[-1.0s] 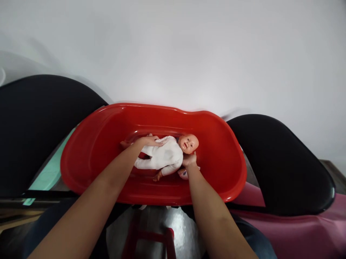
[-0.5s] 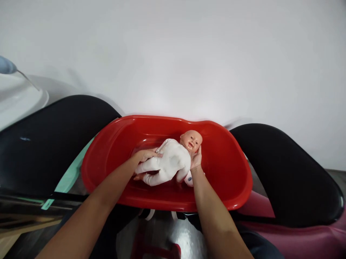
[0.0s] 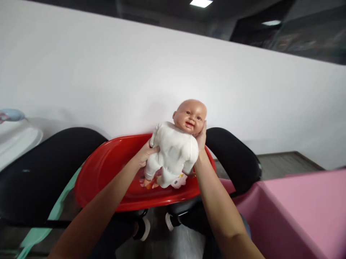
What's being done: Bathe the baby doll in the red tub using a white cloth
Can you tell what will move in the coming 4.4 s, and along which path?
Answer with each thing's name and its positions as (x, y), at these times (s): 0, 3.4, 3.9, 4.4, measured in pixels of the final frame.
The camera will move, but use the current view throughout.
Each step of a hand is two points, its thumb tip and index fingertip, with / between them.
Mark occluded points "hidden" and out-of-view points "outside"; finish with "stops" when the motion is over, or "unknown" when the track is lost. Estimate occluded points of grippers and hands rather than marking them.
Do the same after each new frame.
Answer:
baby doll in white suit: (174, 150) outside outside outside
left hand: (163, 147)/(161, 137) outside outside outside

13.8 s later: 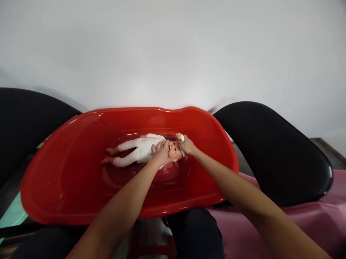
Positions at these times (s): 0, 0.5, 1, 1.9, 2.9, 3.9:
white patterned washcloth: (181, 141) (182, 140) (183, 139) (185, 140) (183, 153) (168, 142)
left hand: (175, 159)/(169, 140) (176, 160)/(169, 140) (176, 160)/(169, 141) (177, 160)/(169, 141) (171, 157)/(168, 144) (165, 150)/(162, 134)

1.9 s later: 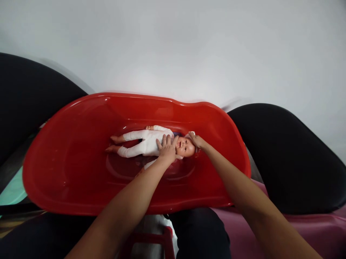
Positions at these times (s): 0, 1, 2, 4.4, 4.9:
white patterned washcloth: (192, 137) (190, 150) (175, 137) hidden hidden
left hand: (182, 156)/(176, 136) (176, 152)/(174, 139) (172, 145)/(169, 128) (180, 149)/(177, 136) unknown
right hand: (189, 131)/(184, 139) (187, 156)/(189, 154) (174, 148)/(172, 142) unknown

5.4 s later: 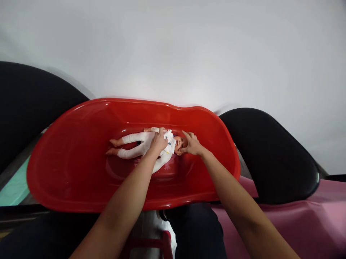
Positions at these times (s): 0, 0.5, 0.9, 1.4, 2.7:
right hand: (179, 149)/(182, 132) (179, 155)/(178, 137) stops

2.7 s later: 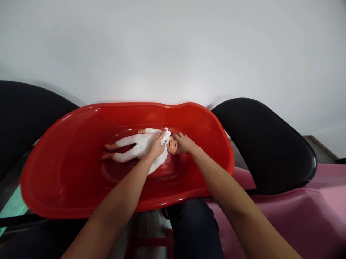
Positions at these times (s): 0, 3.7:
white patterned washcloth: (165, 137) (158, 161)
left hand: (164, 142)/(167, 128) (168, 136)/(168, 136)
right hand: (174, 154)/(172, 136) (159, 156)/(164, 158)

